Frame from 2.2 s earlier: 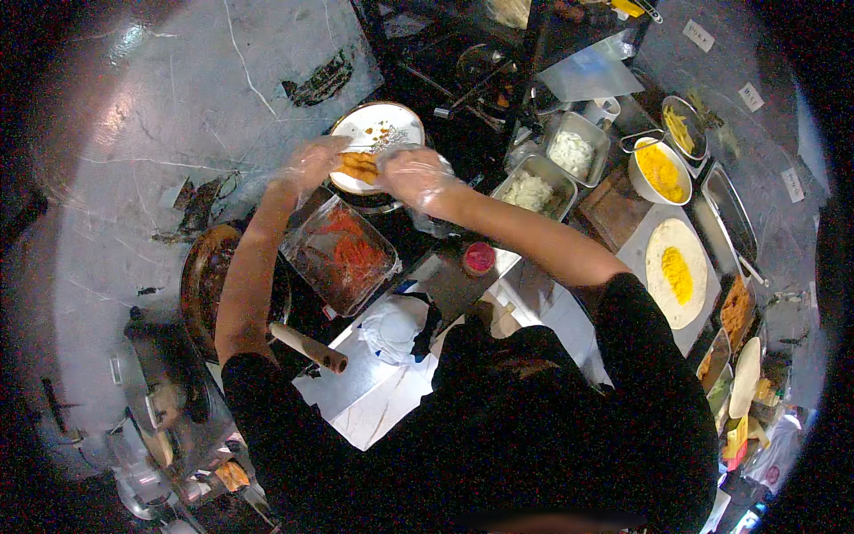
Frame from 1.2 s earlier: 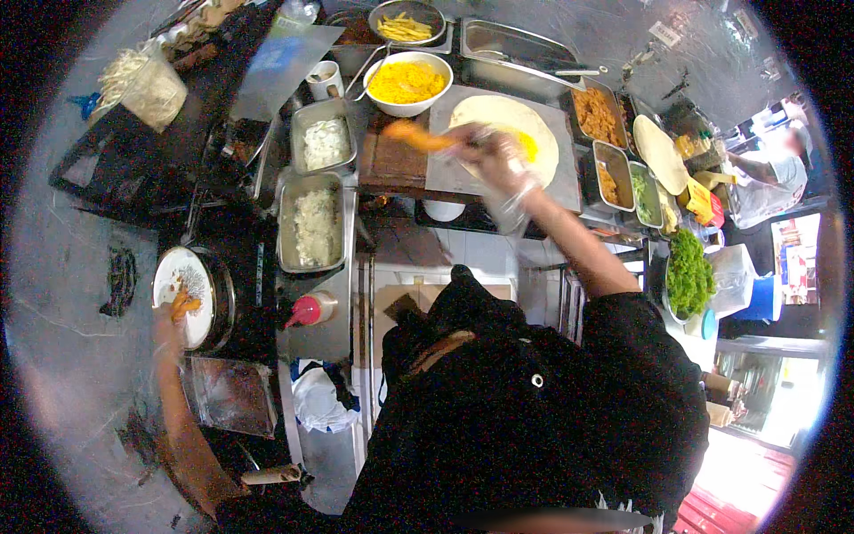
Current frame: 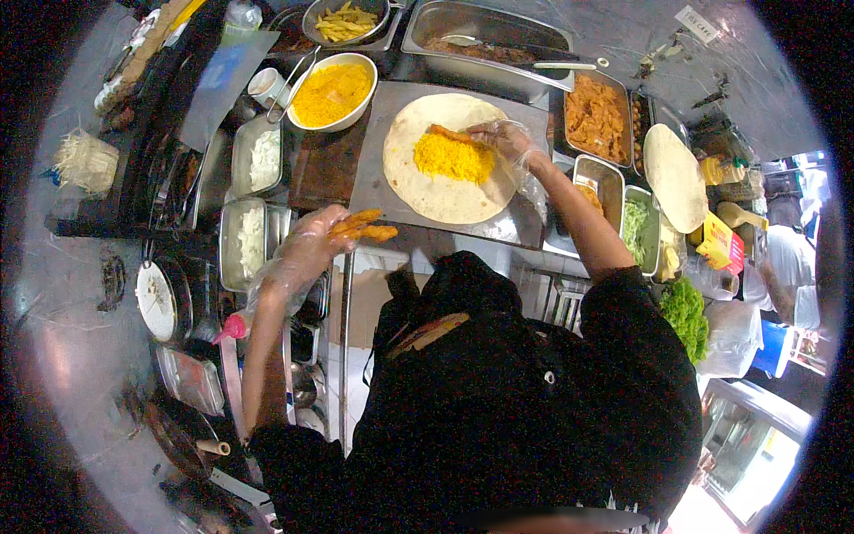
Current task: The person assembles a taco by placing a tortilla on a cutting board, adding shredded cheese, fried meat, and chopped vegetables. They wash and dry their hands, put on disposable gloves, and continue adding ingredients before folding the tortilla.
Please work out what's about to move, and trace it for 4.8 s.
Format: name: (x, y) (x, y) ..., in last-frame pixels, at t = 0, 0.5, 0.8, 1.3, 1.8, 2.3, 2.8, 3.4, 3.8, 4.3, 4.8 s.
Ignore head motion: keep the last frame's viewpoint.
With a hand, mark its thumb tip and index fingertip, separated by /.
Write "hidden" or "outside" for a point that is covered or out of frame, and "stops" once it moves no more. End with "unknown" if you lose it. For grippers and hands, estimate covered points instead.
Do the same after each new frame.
breaded fried meat strip: (372, 232) (394, 218) (392, 224) (399, 224) (402, 221) (421, 190) (461, 164) (445, 151) (457, 146) stops
breaded fried meat strip: (358, 220) (383, 206) (383, 212) (389, 213) (394, 210) (412, 177) (449, 157) (440, 125) (465, 189) (459, 166) (456, 168)
left hand: (351, 244)/(348, 222) (378, 229)/(374, 205) (376, 234)/(374, 213) (382, 235)/(379, 213) (387, 232)/(386, 211) (405, 201)/(408, 187) (444, 176)/(445, 163) (424, 135)/(428, 126) (442, 194)/(448, 181) (433, 172)/(447, 155) (435, 175)/(450, 140)
right hand: (473, 140)/(469, 135) (478, 138)/(475, 130) (479, 135)/(482, 129) (468, 135)/(469, 126) (465, 147)/(469, 137) (473, 158)/(470, 143) (472, 184)/(476, 163) (481, 167)/(484, 154) (476, 198)/(478, 187) (474, 182)/(479, 165) (463, 185)/(481, 144)

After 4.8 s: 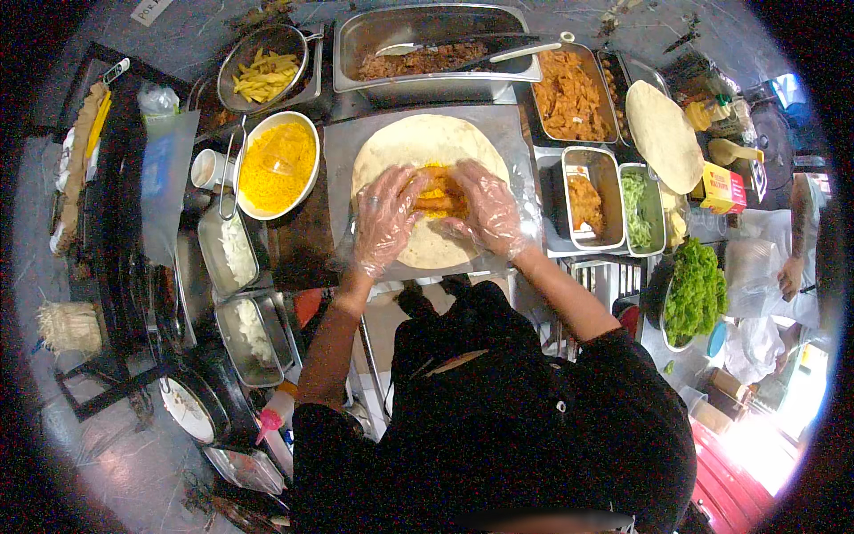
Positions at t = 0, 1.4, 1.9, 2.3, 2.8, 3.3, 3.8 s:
left hand: (415, 215)/(420, 176) (415, 421)/(413, 422) (447, 532)/(455, 530) outside outside outside outside
right hand: (448, 220)/(455, 171) (359, 500)/(334, 493) outside outside outside outside outside

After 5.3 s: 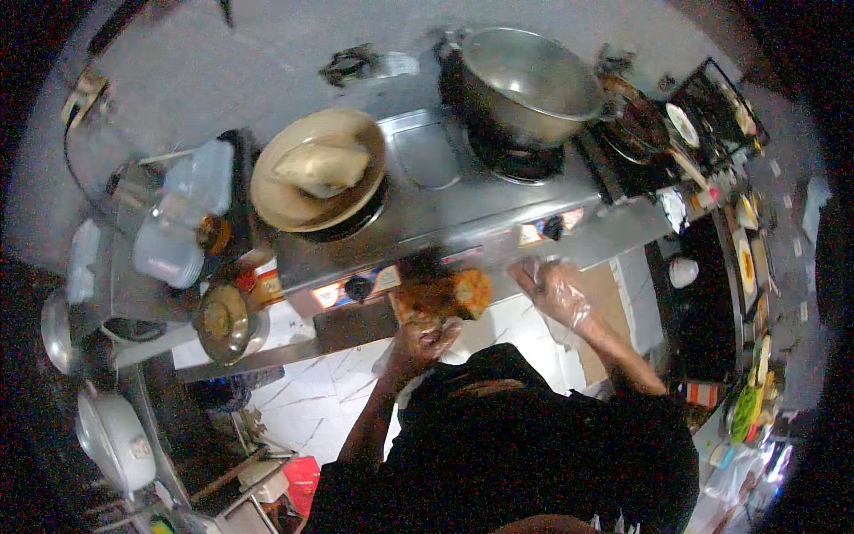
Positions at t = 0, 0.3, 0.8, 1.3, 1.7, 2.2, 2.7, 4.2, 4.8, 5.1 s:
handful of shredded cucumber: hidden hidden hidden hidden hidden hidden hidden (740, 357) (765, 316) (746, 264)
left hand: (455, 328)/(447, 335) (594, 308)/(572, 321) (695, 305)/(687, 307) (730, 252)/(730, 257) (746, 240)/(749, 241) (740, 255)/(745, 252) (736, 257)/(741, 256) (744, 240)/(745, 238) (740, 238)/(742, 236) (738, 248)/(743, 243)
right hand: (518, 276)/(519, 271) (599, 341)/(597, 341) (674, 352)/(673, 351) (720, 313)/(721, 309) (753, 289)/(755, 287) (741, 268)/(746, 266) (738, 265)/(741, 263) (741, 351)/(743, 355) (765, 312)/(763, 313) (747, 265)/(747, 263)

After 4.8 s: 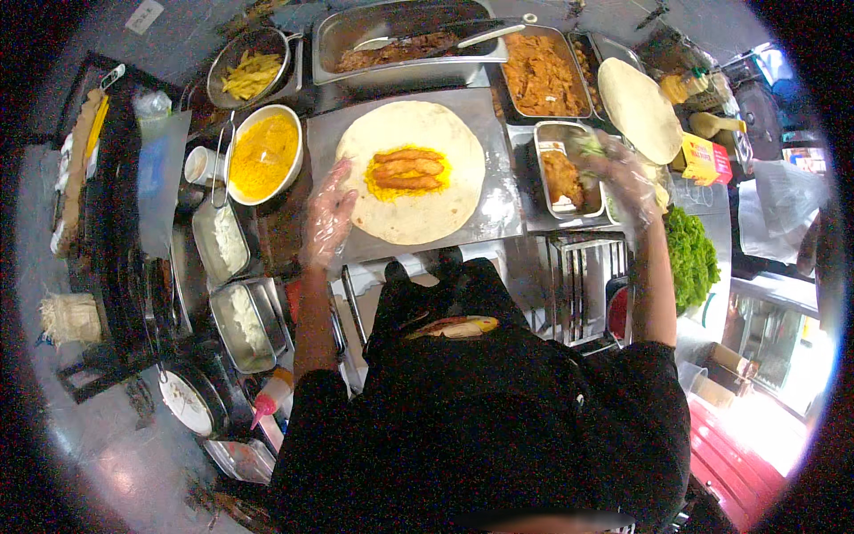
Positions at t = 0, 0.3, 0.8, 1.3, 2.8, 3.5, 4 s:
handful of shredded cucumber: (590, 144) (428, 152) (396, 164) (411, 167) stops
left hand: (353, 192)/(348, 165) (380, 188)/(369, 159) (384, 181)/(379, 162) (392, 173)/(392, 160) (381, 150)/(394, 142) (374, 150)/(383, 149) (383, 167)/(384, 163)
right hand: (583, 162)/(579, 137) (431, 165)/(424, 142) (404, 175)/(406, 157) (423, 168)/(420, 155) (436, 162)/(431, 151) (449, 145)/(445, 137) (434, 165)/(426, 157)

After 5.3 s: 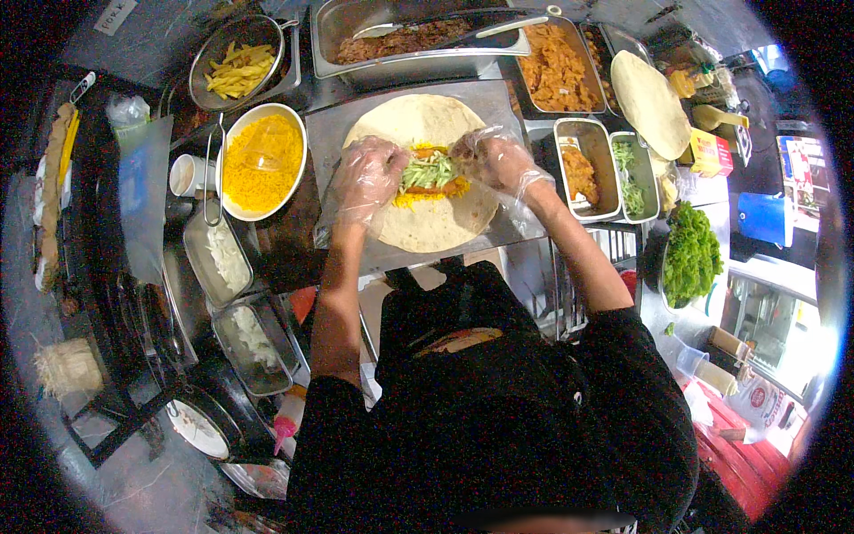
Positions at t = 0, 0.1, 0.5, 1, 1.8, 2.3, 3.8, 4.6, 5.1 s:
left hand: (404, 157)/(397, 151) (412, 158)/(402, 154) (402, 162)/(398, 160) (370, 172)/(373, 165) (374, 193)/(371, 189) (379, 189)/(384, 178) (328, 171)/(322, 172) unknown
right hand: (464, 164)/(458, 154) (461, 165)/(457, 155) (486, 169)/(481, 160) (480, 179)/(484, 170) (447, 150)/(448, 143) (467, 176)/(463, 166) (447, 112)/(432, 69) (442, 158)/(429, 122) (425, 154)/(416, 109)

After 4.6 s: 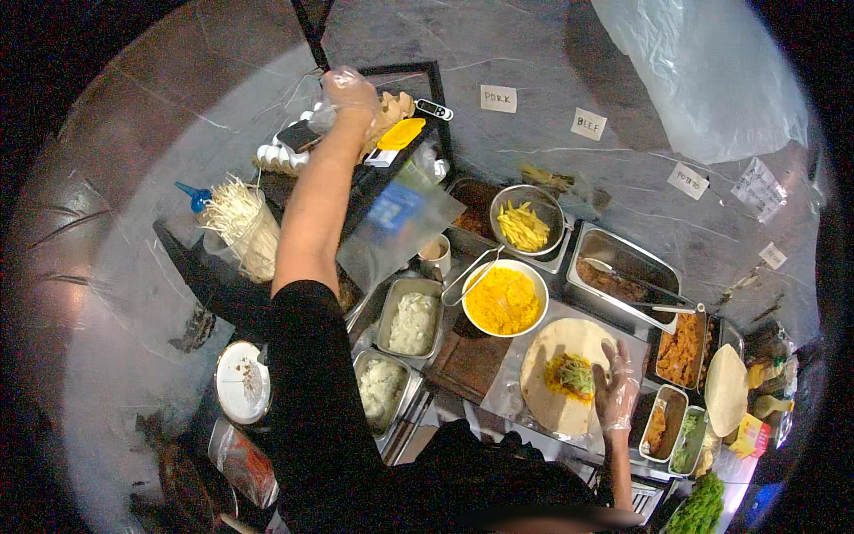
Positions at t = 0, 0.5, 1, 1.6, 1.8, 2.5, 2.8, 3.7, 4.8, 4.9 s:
red-framed eyeglasses: hidden (354, 93) (348, 102) (353, 106) (355, 79) (484, 37) (746, 302) hidden hidden hidden
left hand: (365, 93)/(356, 85) (337, 87)/(341, 74) (334, 80)/(328, 74) (335, 99)/(330, 92) (338, 77)/(333, 76) (478, 1)/outside (754, 267)/(740, 252) unknown
right hand: (601, 369)/(609, 346) (593, 362)/(606, 334) (607, 381)/(614, 359) (609, 404)/(626, 373) (608, 406)/(622, 374) (655, 366)/(677, 340) (716, 375)/(724, 344) unknown

